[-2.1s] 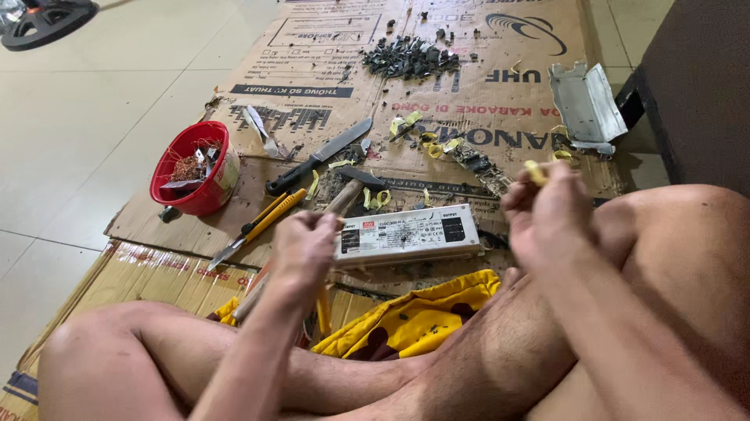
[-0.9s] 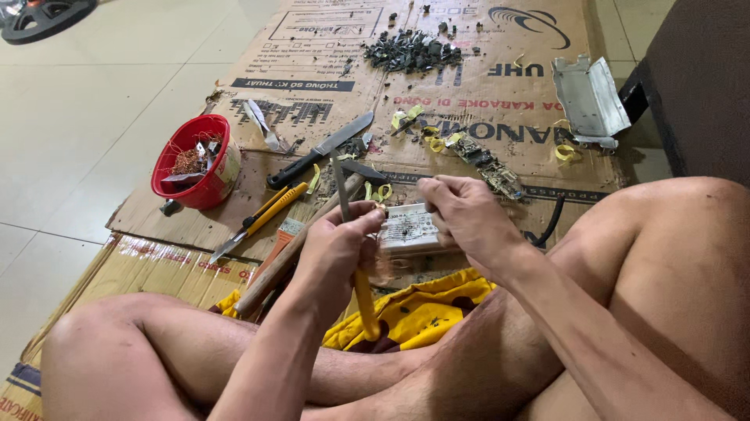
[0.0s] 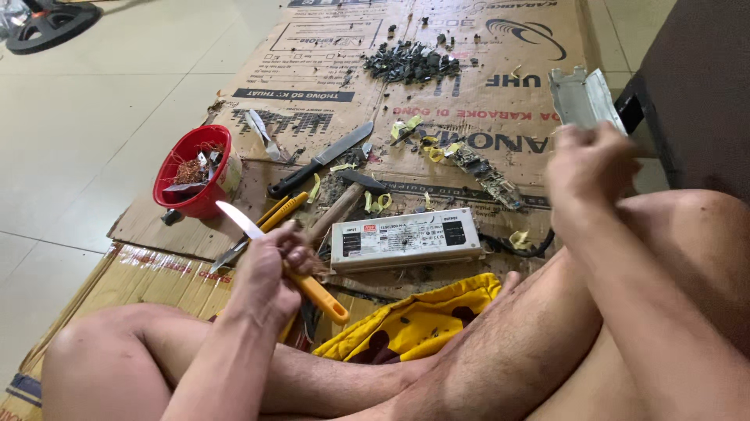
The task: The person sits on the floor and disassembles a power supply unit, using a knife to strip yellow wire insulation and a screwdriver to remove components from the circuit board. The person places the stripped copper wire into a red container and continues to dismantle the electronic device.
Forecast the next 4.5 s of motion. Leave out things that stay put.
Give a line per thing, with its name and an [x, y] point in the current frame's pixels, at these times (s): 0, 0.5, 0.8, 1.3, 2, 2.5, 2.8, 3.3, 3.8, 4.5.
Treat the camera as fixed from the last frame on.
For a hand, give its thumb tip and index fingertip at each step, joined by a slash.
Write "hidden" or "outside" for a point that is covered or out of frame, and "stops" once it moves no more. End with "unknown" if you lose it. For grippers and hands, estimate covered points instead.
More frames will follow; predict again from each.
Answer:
small knife with yellow handle: [282, 262] [357, 253] [341, 264] [341, 255] [359, 248] [353, 239] [340, 250] [361, 253] [370, 228] [367, 241]
small taped coil with loose copper wire: [295, 237] [384, 220] [365, 227] [366, 225] [386, 217] [371, 198] [369, 223] [391, 220] [406, 224] [408, 208]
curled yellow tape strip with thin wire: [519, 240] [519, 240] [523, 237] [529, 233] [533, 227] stops
left hand: [287, 222]/[293, 227] [383, 222]/[386, 216] [361, 226]/[365, 223] [358, 224]/[360, 220] [379, 217]/[378, 207] [361, 204]/[367, 195] [361, 226]/[371, 218] [391, 223]/[391, 212] [400, 232]/[402, 239] [399, 210]/[394, 218]
right hand: [573, 135]/[569, 144] [389, 207]/[394, 222] [465, 153]/[449, 176] [586, 147]/[556, 161] [394, 206]/[395, 235] [408, 217]/[405, 241] [520, 144]/[495, 153] [404, 191]/[404, 208] [407, 215]/[408, 229] [416, 196]/[406, 206]

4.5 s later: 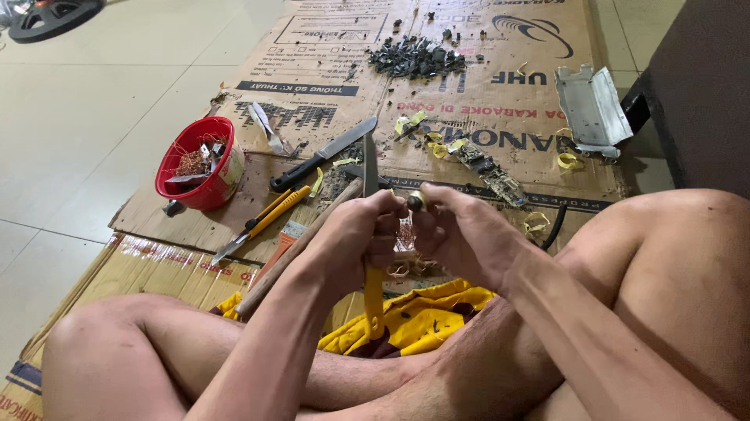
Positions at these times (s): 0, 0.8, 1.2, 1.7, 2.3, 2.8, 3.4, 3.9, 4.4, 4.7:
small knife with yellow handle: [371, 236] [344, 267] hidden hidden hidden hidden hidden hidden [383, 213] [383, 213]
small taped coil with loose copper wire: [414, 202] [364, 232] [387, 232] [334, 256] stops
curled yellow tape strip with thin wire: [537, 222] [537, 222] [537, 222] [503, 189] [467, 155] [490, 147] [436, 183] [453, 211] [553, 171] [575, 135]
left hand: [404, 205]/[398, 213] [360, 231]/[368, 245] [363, 237]/[362, 242] [395, 246]/[378, 216] [464, 181]/[466, 184] [444, 190]/[452, 193] [444, 197]/[448, 194] [436, 201]/[445, 204] [384, 194]/[394, 198] [367, 197]/[373, 193]
right hand: [422, 191]/[411, 202] [422, 215]/[405, 218] [415, 221]/[413, 210] [513, 229]/[531, 220] [475, 153]/[463, 169] [496, 145]/[478, 155] [443, 202]/[442, 196] [464, 193]/[454, 199] [574, 147]/[559, 158] [531, 182]/[539, 167]

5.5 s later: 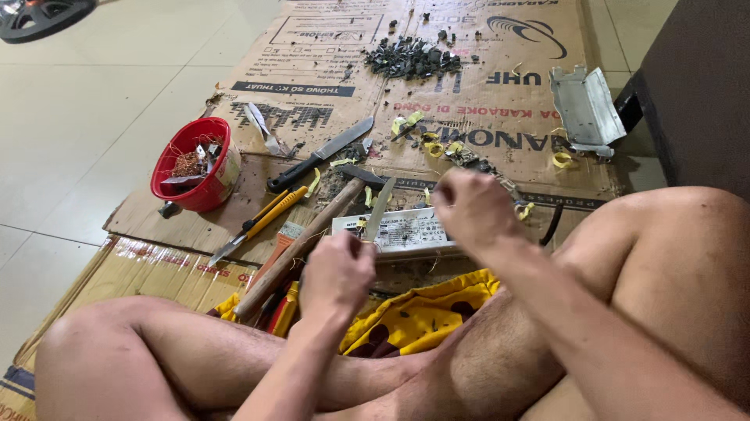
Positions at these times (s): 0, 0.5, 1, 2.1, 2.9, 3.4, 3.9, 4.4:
small knife with yellow handle: [367, 237] [354, 246] [292, 238] [246, 284] [265, 268] stops
yellow and black utility cutter: [260, 223] [260, 223] [260, 223] [260, 223] [260, 223] [269, 219] [267, 204] [392, 298]
small taped coil with loose copper wire: [333, 255] [333, 255] [333, 255] hidden hidden [350, 182] [449, 177] [447, 178]
left hand: [376, 252]/[366, 258] [367, 260]/[354, 254] [305, 220]/[310, 229] [270, 256]/[274, 260] [257, 224]/[236, 209] [257, 219]/[252, 240] [258, 192]/[214, 183] [434, 198]/[430, 201]
right hand: [435, 201]/[438, 202] [392, 238]/[396, 234] [352, 234]/[352, 218] [328, 290]/[325, 276] [322, 262]/[329, 276] [370, 191]/[359, 185] [467, 188]/[458, 169] [451, 187]/[444, 164]

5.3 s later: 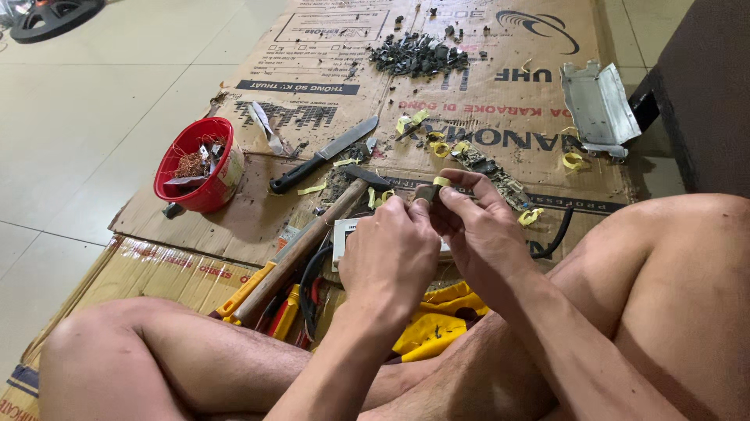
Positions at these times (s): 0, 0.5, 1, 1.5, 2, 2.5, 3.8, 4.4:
yellow and black utility cutter: [403, 308] [410, 309] [393, 297] [374, 306] [378, 311] [387, 311] hidden [366, 309]
small taped coil with loose copper wire: [439, 186] [447, 189] [442, 190] [434, 197] [433, 198] [433, 201] [426, 208] [415, 214]
left hand: [424, 206]/[415, 233] [434, 205]/[449, 231] [430, 204]/[429, 220] [407, 200]/[421, 236] [418, 213]/[432, 249] [419, 204]/[432, 235] [378, 200]/[383, 214] [417, 223]/[417, 205]
right hand: [446, 189]/[444, 171] [448, 192]/[448, 178] [446, 193]/[441, 177] [439, 201]/[435, 187] [432, 201]/[431, 185] [438, 204]/[435, 192] [433, 210]/[427, 204] [424, 217]/[420, 208]

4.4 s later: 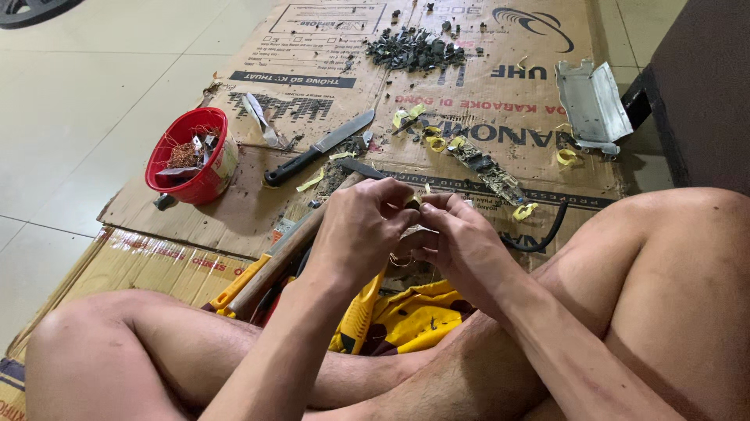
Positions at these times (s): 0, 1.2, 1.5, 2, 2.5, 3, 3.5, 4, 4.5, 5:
yellow and black utility cutter: [366, 299] [366, 299] [366, 299] [366, 284] [401, 307] [404, 311] [366, 236] [392, 309] [391, 303] [294, 215]
small taped coil with loose copper wire: [412, 205] [407, 207] [422, 204] [435, 198] [455, 200] [454, 195] [458, 200] [449, 202] [445, 202] [447, 217]
left hand: [415, 213]/[415, 196] [414, 217]/[406, 206] [371, 223]/[365, 225] [374, 244]/[363, 253] [429, 223]/[436, 265] [433, 224]/[430, 265] [384, 152]/[400, 189] [423, 222]/[430, 267] [425, 222]/[434, 260] [304, 132]/[321, 153]
right hand: [422, 208]/[417, 200] [412, 206]/[397, 205] [425, 201]/[419, 194] [440, 193]/[429, 193] [458, 185]/[444, 192] [470, 189]/[443, 184] [470, 190]/[449, 191] [461, 191]/[437, 191] [452, 193]/[431, 198] [456, 206]/[434, 209]

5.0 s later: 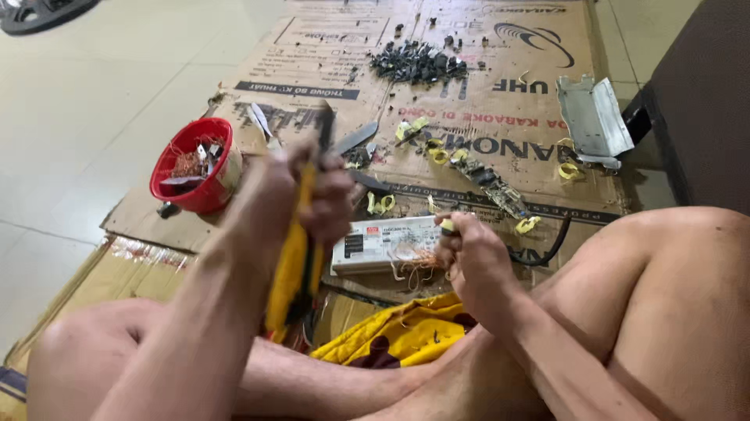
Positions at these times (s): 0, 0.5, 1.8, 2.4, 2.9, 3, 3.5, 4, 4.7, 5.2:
yellow and black utility cutter: [302, 228] hidden hidden hidden hidden hidden [393, 308] stops
small taped coil with loose copper wire: [449, 227] [435, 221] [418, 236] [430, 221] [436, 216] [437, 216] [420, 226] [420, 227] [416, 227] [426, 222]
left hand: [310, 142]/[327, 163] [361, 221]/[349, 234] [415, 255]/[420, 259] [440, 232]/[432, 214] [453, 232]/[432, 204] [449, 230]/[432, 210] [425, 224]/[426, 215] [414, 237]/[404, 208] [410, 237]/[403, 214] [438, 225]/[439, 210]
right hand: [458, 217]/[435, 219] [444, 208]/[439, 221] [419, 233]/[418, 242] [443, 215]/[431, 222] [449, 208]/[442, 217] [446, 206]/[439, 214] [419, 223]/[416, 234] [429, 212]/[419, 223] [416, 222]/[414, 235] [424, 212]/[419, 222]

